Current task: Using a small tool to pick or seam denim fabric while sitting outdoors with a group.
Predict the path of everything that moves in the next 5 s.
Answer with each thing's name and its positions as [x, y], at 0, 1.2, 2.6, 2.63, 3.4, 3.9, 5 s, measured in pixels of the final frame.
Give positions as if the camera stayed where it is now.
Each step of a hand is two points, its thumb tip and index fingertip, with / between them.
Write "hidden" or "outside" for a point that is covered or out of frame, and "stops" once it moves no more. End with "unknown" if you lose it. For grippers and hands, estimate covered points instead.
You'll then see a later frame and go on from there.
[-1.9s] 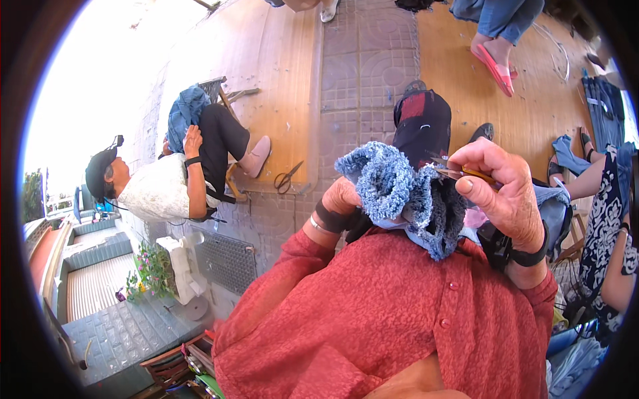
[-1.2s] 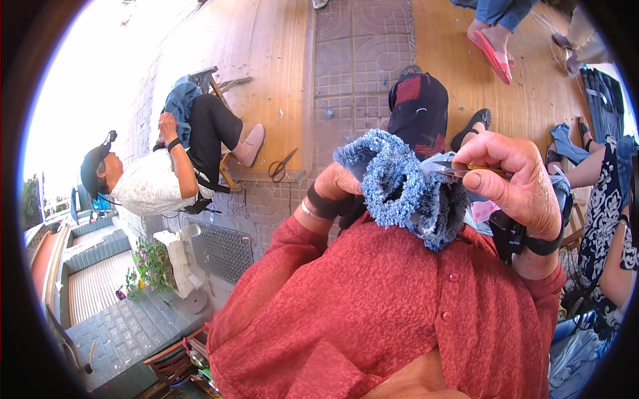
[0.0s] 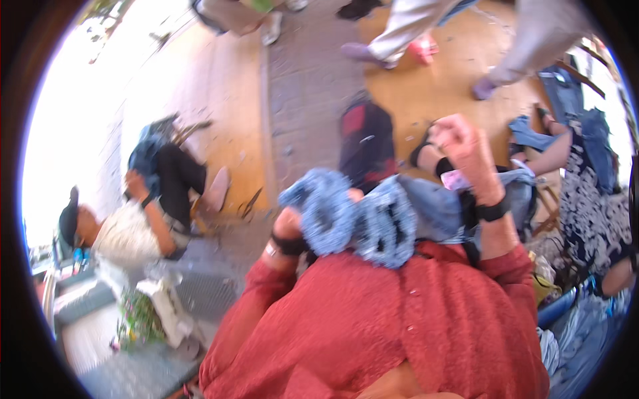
light blue jeans with frayed cuffs: [389, 214] [400, 212] [384, 191] [386, 189] [380, 192] stops
left hand: [342, 212]/[350, 194] [320, 202]/[330, 164] [349, 153]/[354, 141] [347, 155]/[353, 145] [325, 147]/[348, 150] [331, 144]/[347, 143] [326, 148]/[343, 147]
right hand: [434, 132]/[437, 130] [412, 181]/[415, 183] [412, 165]/[420, 173] [412, 167]/[420, 175] [399, 168]/[400, 175] [404, 165]/[404, 172] [403, 170]/[409, 178]

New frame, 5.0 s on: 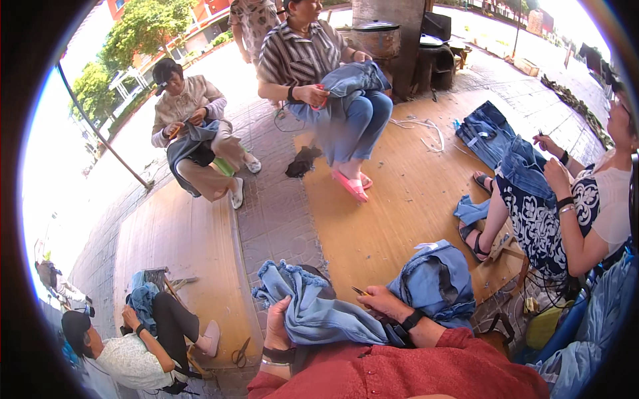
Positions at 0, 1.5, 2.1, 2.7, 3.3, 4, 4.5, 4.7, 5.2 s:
light blue jeans with frayed cuffs: [344, 321] [329, 318] [330, 318] [343, 317] [337, 311] [348, 310] [352, 319] [355, 317] [360, 316]
left hand: [287, 296]/[302, 293] [278, 296]/[298, 294] [277, 293]/[295, 291] [287, 288]/[305, 288] [282, 288]/[302, 288] [294, 286]/[317, 287] [306, 295]/[325, 293] [308, 293]/[326, 290] [313, 291]/[332, 291]
right hand: [357, 297]/[364, 302] [348, 294]/[353, 299] [349, 295]/[352, 299] [356, 292]/[360, 297] [353, 290]/[355, 292] [360, 292]/[368, 301] [356, 293]/[361, 298] stops

